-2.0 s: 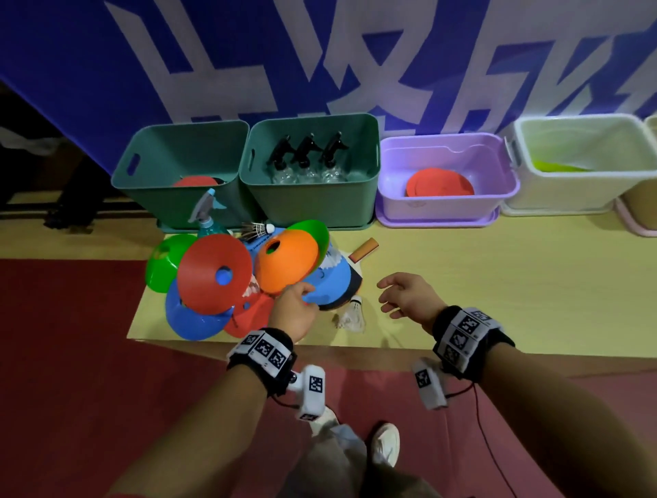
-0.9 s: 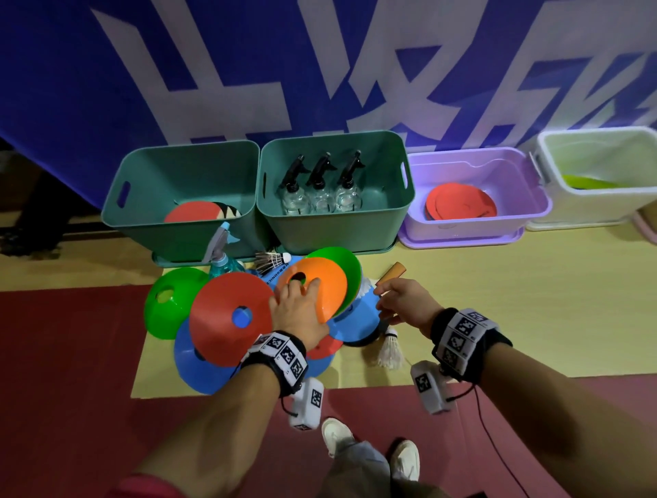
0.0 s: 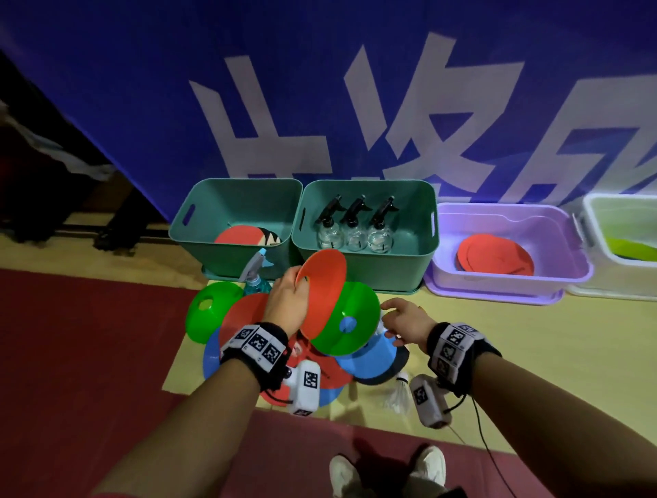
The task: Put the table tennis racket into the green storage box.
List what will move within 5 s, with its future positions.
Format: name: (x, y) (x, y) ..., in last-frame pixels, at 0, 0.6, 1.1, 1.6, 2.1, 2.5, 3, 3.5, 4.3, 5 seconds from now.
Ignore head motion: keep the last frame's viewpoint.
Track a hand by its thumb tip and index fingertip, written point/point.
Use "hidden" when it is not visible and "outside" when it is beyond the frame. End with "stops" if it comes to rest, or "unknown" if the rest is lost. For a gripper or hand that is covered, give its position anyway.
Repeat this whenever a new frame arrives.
orange saucer cone: (322, 291) (309, 295) (320, 296) (344, 282) (420, 274) (571, 281) outside outside outside (646, 243)
white shuttlecock: (382, 324) (383, 322) (394, 301) (448, 279) (524, 285) outside outside outside outside outside
left hand: (305, 279)/(308, 269) (283, 307)/(287, 299) (294, 323)/(293, 317) (309, 297)/(310, 291) (380, 295)/(376, 277) (536, 305)/(534, 286) outside outside outside outside
right hand: (391, 323)/(381, 311) (400, 327)/(378, 331) (410, 313)/(400, 307) (470, 301)/(455, 290) (541, 306)/(536, 304) outside outside outside outside outside

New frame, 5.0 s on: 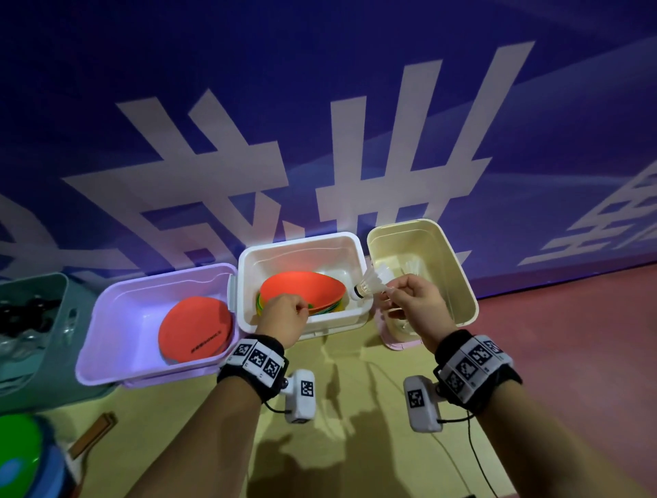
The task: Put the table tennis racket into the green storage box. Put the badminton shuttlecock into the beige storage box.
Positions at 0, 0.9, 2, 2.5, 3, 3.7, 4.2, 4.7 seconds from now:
white shuttlecock: (371, 282) (445, 299) hidden hidden hidden hidden hidden hidden
nested green and blue saucer cones: (18, 455) (18, 455) (18, 455) (18, 455) (18, 455) (11, 465) outside outside
left hand: (303, 306)/(308, 308) (391, 292)/(398, 290) outside outside outside outside outside outside
right hand: (390, 294)/(389, 293) (464, 302)/(457, 305) (206, 492)/(196, 463) outside outside outside outside/(13, 494) (20, 493)/(30, 477)

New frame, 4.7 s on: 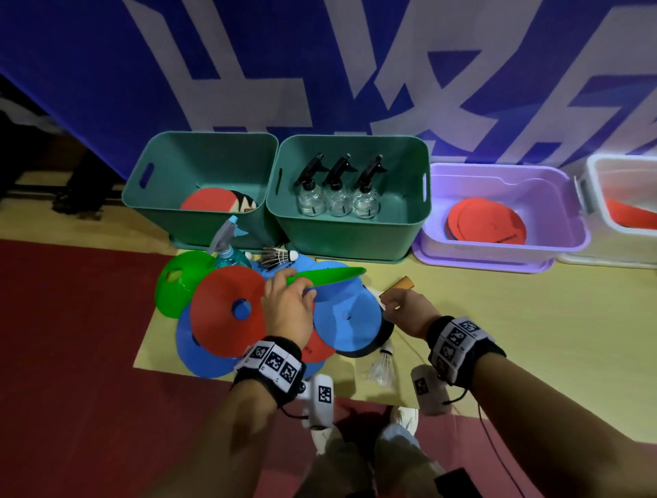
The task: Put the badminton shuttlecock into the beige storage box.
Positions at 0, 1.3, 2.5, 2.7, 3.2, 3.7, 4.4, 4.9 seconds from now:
nested green and blue saucer cones: (326, 278) (304, 276) (589, 244) outside outside outside (645, 214) (645, 214)
flat blue disc: (348, 319) (350, 319) outside outside outside outside outside (560, 204)
left hand: (311, 294)/(311, 292) (293, 290)/(291, 298) (602, 237)/(596, 238) outside outside outside outside (519, 217)/(524, 209)
right hand: (389, 310)/(383, 302) (371, 299)/(364, 295) outside outside outside outside outside (619, 196)/(615, 182)

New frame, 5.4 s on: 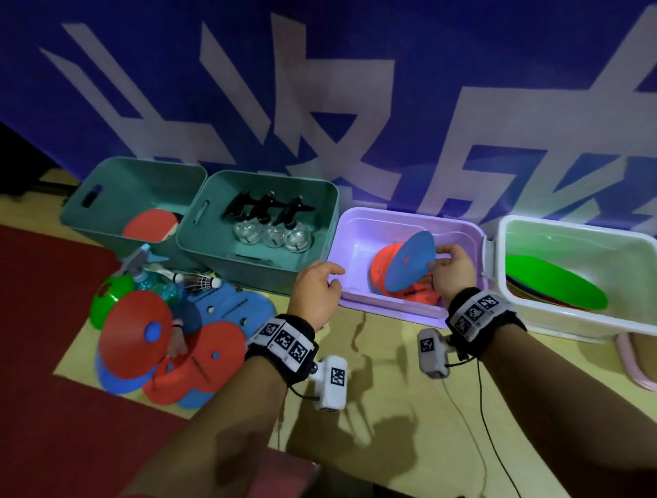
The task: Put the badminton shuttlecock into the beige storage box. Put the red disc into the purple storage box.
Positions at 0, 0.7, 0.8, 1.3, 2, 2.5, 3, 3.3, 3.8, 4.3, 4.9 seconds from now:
white shuttlecock: (271, 401) (271, 401) (271, 401) (271, 401) (263, 414) (291, 397) (334, 372) (336, 372) (347, 379) (451, 415) outside
black table tennis racket: hidden hidden hidden (277, 356) (277, 356) (277, 356) (305, 331) (306, 332) (307, 343) (377, 372) (619, 400)
left hand: (333, 280)/(342, 272) (330, 311)/(339, 304) (322, 315)/(331, 307) (246, 335)/(260, 326) (215, 370)/(228, 361) (250, 357)/(262, 350) (301, 344)/(303, 323) (297, 345)/(306, 322) (302, 345)/(303, 332) (387, 343)/(383, 319) outside
right hand: (436, 268)/(432, 255) (430, 278)/(432, 257) (431, 282)/(428, 261) (356, 325)/(351, 308) (262, 404)/(267, 391) (290, 382)/(290, 380) (342, 360)/(338, 355) (346, 362)/(342, 356) (357, 366)/(355, 360) (446, 400)/(463, 381) outside

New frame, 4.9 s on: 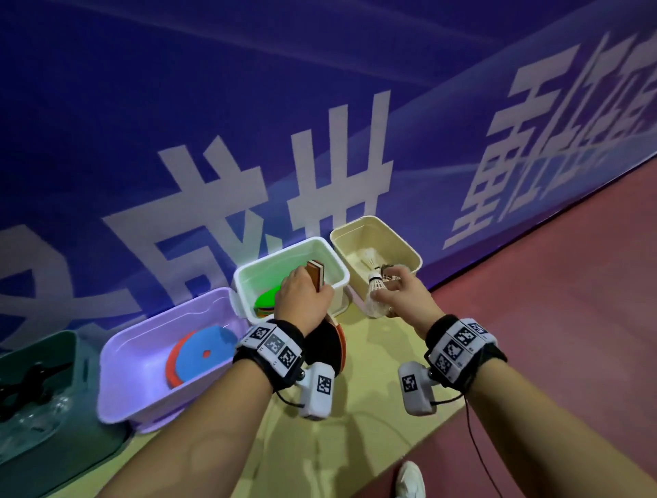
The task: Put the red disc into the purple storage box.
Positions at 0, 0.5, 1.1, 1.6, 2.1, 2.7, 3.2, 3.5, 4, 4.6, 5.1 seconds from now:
white shuttlecock: (377, 293) (412, 247) (388, 255) hidden hidden hidden hidden hidden hidden hidden hidden
black table tennis racket: (324, 337) (366, 301) (362, 309) (361, 310) (365, 312) (342, 344) outside outside outside outside outside
left hand: (328, 285)/(312, 283) (376, 255)/(370, 257) (362, 266)/(359, 266) (360, 267)/(357, 266) (366, 270)/(362, 270) (340, 295)/(330, 293) outside outside outside outside outside
right hand: (373, 292)/(382, 272) (406, 246)/(408, 243) (382, 256)/(378, 256) (375, 256)/(372, 251) (380, 273)/(373, 271) (333, 270)/(322, 264) outside outside outside outside outside

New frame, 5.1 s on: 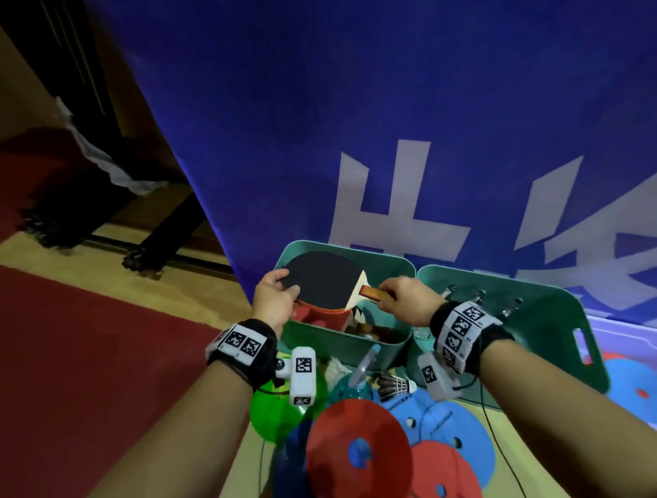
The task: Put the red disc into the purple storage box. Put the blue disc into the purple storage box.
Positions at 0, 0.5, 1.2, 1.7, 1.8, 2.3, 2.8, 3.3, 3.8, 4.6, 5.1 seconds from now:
black table tennis racket: (328, 281) (328, 291) (325, 306) (333, 310) stops
red saucer cone: (359, 450) (359, 450) (359, 450) (359, 450) (359, 450) (359, 450) (359, 450) (357, 448) (356, 443) (378, 442) (382, 450)
left hand: (294, 289)/(287, 272) (305, 301)/(307, 290) (318, 314)/(320, 313) (319, 302)/(323, 300) (317, 299)/(324, 296) (320, 363)/(334, 354) (333, 497)/(342, 490) outside/(339, 491) (337, 496)/(331, 472) (352, 492)/(356, 475) outside/(364, 491)
right hand: (378, 301)/(379, 299) (364, 298)/(370, 296) (359, 307)/(362, 305) (360, 297)/(363, 288) (365, 292)/(366, 281) (417, 336)/(411, 326) (467, 448)/(461, 439) (463, 486)/(456, 469) (477, 493)/(467, 474) (490, 479)/(483, 470) (488, 468)/(487, 462)

